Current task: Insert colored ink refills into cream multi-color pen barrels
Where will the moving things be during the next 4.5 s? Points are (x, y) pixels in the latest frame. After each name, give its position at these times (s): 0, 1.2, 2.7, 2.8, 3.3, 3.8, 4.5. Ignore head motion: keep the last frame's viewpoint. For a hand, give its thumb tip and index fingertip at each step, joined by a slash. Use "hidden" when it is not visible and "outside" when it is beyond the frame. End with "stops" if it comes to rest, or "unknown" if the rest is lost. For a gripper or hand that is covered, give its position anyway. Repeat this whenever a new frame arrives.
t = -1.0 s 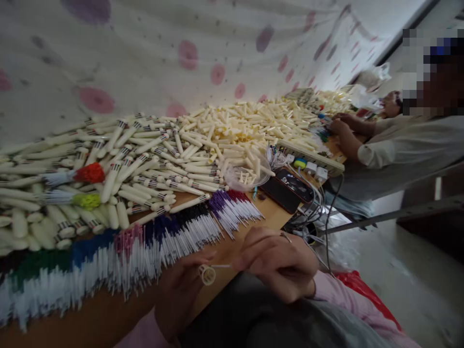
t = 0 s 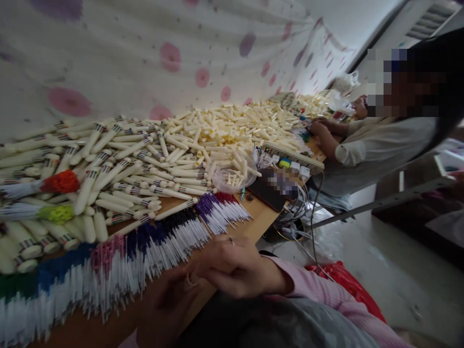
cream multi-color pen barrel: (188, 284) (187, 272) (190, 273) (191, 277) (193, 277) (192, 276) (196, 280)
right hand: (203, 276)/(195, 281) (200, 265)/(200, 264) (207, 270)/(208, 268) (208, 269)/(208, 267) (208, 267)/(211, 265) (210, 266)/(206, 267) (217, 270)/(213, 268)

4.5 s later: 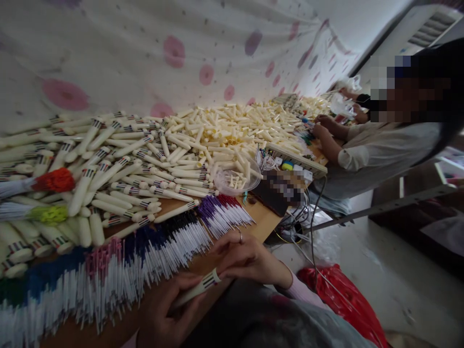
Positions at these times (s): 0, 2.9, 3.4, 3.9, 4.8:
right hand: (221, 281)/(216, 277) (275, 189)/(286, 167) (274, 186)/(284, 171) (312, 190)/(305, 190) (216, 278)/(210, 280)

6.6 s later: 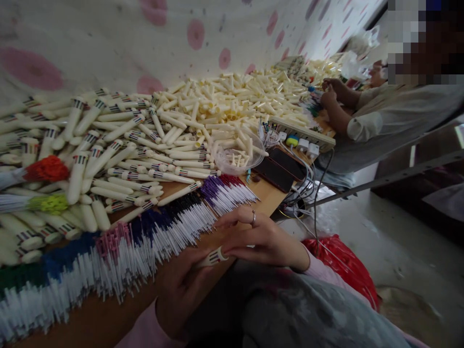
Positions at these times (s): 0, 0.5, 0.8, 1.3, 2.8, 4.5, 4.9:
cream multi-color pen barrel: (212, 258) (207, 261) (204, 260) (202, 258) (191, 253) (217, 252) (217, 250)
left hand: (209, 263)/(211, 255) (208, 264)/(209, 256) (206, 260)/(207, 257) (204, 259)/(205, 256) (196, 247)/(198, 240) (147, 246)/(146, 249) (147, 237)/(149, 243)
right hand: (227, 255)/(221, 254) (226, 256)/(222, 258) (222, 253)/(218, 254) (222, 248)/(215, 251) (199, 260)/(201, 254) (207, 268)/(222, 263) (206, 264)/(220, 261)

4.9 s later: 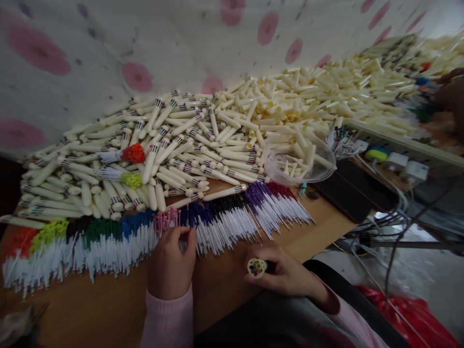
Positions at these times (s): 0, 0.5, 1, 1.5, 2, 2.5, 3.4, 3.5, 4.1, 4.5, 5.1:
cream multi-color pen barrel: (257, 268) (264, 279) (259, 276) (258, 274) (255, 269) (252, 268) (248, 269) (247, 271) stops
purple-tipped ink refill: hidden (212, 289) (231, 302) (245, 302) (241, 289) (227, 271) (224, 283) (224, 284) (226, 285) (225, 285) hidden
left hand: (191, 228)/(191, 234) (197, 284)/(196, 293) (230, 297)/(239, 290) (244, 298)/(254, 288) (241, 282)/(249, 285) (229, 270)/(232, 269) (217, 286)/(222, 282) (211, 284)/(219, 281) (222, 285)/(213, 275) (224, 284)/(210, 271) (224, 277)/(203, 264)
right hand: (244, 279)/(257, 280) (252, 294)/(250, 285) (261, 290)/(233, 263) (254, 286)/(232, 262) (250, 291)/(233, 263) (247, 292)/(232, 262) (245, 290)/(230, 265) (245, 291)/(230, 265) (244, 290)/(231, 268) (245, 291)/(230, 268) (245, 283)/(231, 264)

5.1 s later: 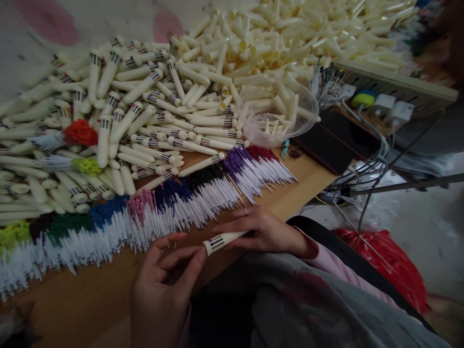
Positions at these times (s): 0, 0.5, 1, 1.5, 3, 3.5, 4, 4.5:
cream multi-color pen barrel: (225, 240) (224, 239) (228, 235) (228, 234) (249, 222) (246, 227) (243, 228) (234, 230)
pink-tipped ink refill: hidden hidden hidden hidden (224, 221) (213, 228) (211, 232) (178, 235)
left hand: (203, 248)/(182, 239) (210, 251)/(186, 230) (198, 247)/(188, 240) (149, 214)/(147, 216) (226, 217)/(223, 222) (206, 225)/(215, 223) (200, 228)/(203, 226) (132, 244)/(142, 239)
right hand: (226, 249)/(210, 234) (226, 247)/(209, 234) (227, 247)/(209, 231) (227, 245)/(209, 230) (236, 236)/(240, 240) (234, 240)/(250, 240) (234, 244)/(240, 242) (231, 251)/(221, 238)

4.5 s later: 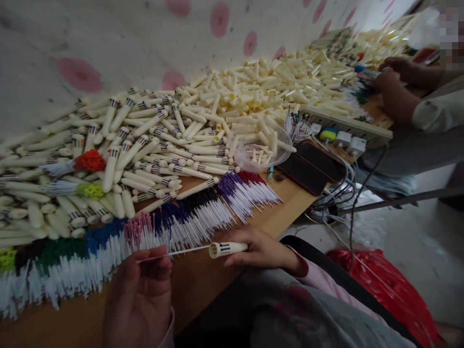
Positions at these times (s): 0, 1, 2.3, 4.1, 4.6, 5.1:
cream multi-color pen barrel: (228, 248) (227, 249) (224, 252) (227, 237) stops
pink-tipped ink refill: (176, 253) (190, 255) hidden hidden hidden hidden
left hand: (138, 261)/(143, 259) (166, 258)/(169, 256) (208, 250)/(189, 237) unknown
right hand: (225, 270)/(216, 258) (224, 270)/(214, 259) (221, 271)/(206, 255) (214, 254)/(214, 242) unknown

